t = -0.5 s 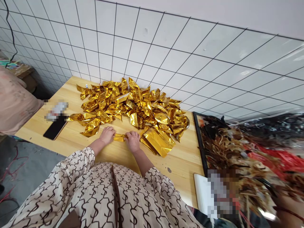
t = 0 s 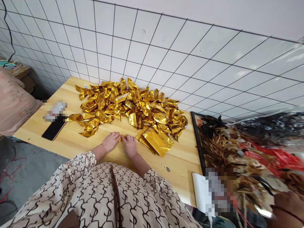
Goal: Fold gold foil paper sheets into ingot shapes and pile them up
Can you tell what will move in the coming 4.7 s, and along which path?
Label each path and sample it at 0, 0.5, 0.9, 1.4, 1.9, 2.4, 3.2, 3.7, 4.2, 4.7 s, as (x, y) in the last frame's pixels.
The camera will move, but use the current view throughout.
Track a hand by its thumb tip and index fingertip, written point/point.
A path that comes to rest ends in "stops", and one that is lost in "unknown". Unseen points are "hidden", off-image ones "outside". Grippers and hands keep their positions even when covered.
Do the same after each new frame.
left hand: (115, 139)/(121, 137) (114, 140)/(119, 136) (111, 139)/(116, 135) (112, 139)/(114, 136) (113, 140)/(115, 138) (112, 136)/(114, 137) (112, 139)/(113, 138) (110, 133)/(113, 134) (107, 139)/(111, 140) (116, 147)/(118, 140)
right hand: (124, 140)/(120, 136) (124, 140)/(122, 135) (125, 141)/(124, 135) (126, 141)/(125, 137) (123, 142)/(124, 137) (125, 139)/(125, 140) (127, 141)/(126, 139) (129, 135)/(127, 136) (126, 141)/(124, 144) (124, 143)/(121, 141)

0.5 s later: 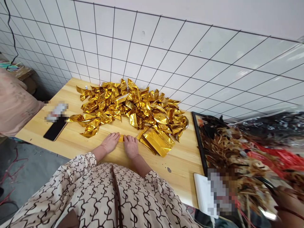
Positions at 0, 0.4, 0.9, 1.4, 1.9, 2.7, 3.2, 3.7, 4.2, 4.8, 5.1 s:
left hand: (114, 141)/(120, 137) (112, 139)/(116, 135) (113, 140)/(115, 137) (114, 141)/(115, 138) (113, 137)/(114, 138) (112, 139)/(113, 138) (110, 133)/(114, 135) (108, 139)/(112, 141) (117, 148)/(119, 140) stops
right hand: (124, 141)/(123, 135) (126, 141)/(125, 136) (126, 142)/(125, 137) (124, 143)/(125, 138) (126, 139)/(125, 140) (127, 141)/(127, 140) (129, 136)/(127, 136) (127, 142)/(124, 144) (124, 143)/(121, 142) (118, 147)/(117, 141) (118, 147)/(117, 141)

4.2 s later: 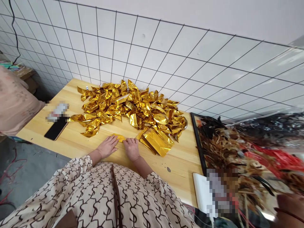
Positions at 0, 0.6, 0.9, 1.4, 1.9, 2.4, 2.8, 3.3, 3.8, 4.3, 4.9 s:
left hand: (117, 148)/(119, 140) (116, 148)/(119, 141) (117, 149)/(118, 141) (114, 149)/(116, 140) (111, 148)/(111, 138) (115, 149)/(116, 139) (115, 149)/(116, 139) (114, 149)/(116, 139) (119, 149)/(119, 138) (117, 151)/(117, 138) (114, 149)/(114, 137)
right hand: (124, 143)/(121, 142) (118, 147)/(117, 142) (118, 147)/(117, 141) (122, 147)/(121, 142) (126, 148)/(124, 143) (128, 147)/(125, 143) (126, 144)/(126, 143) (113, 147)/(114, 137) (116, 150)/(117, 139) (116, 150)/(117, 139) (114, 147)/(116, 138)

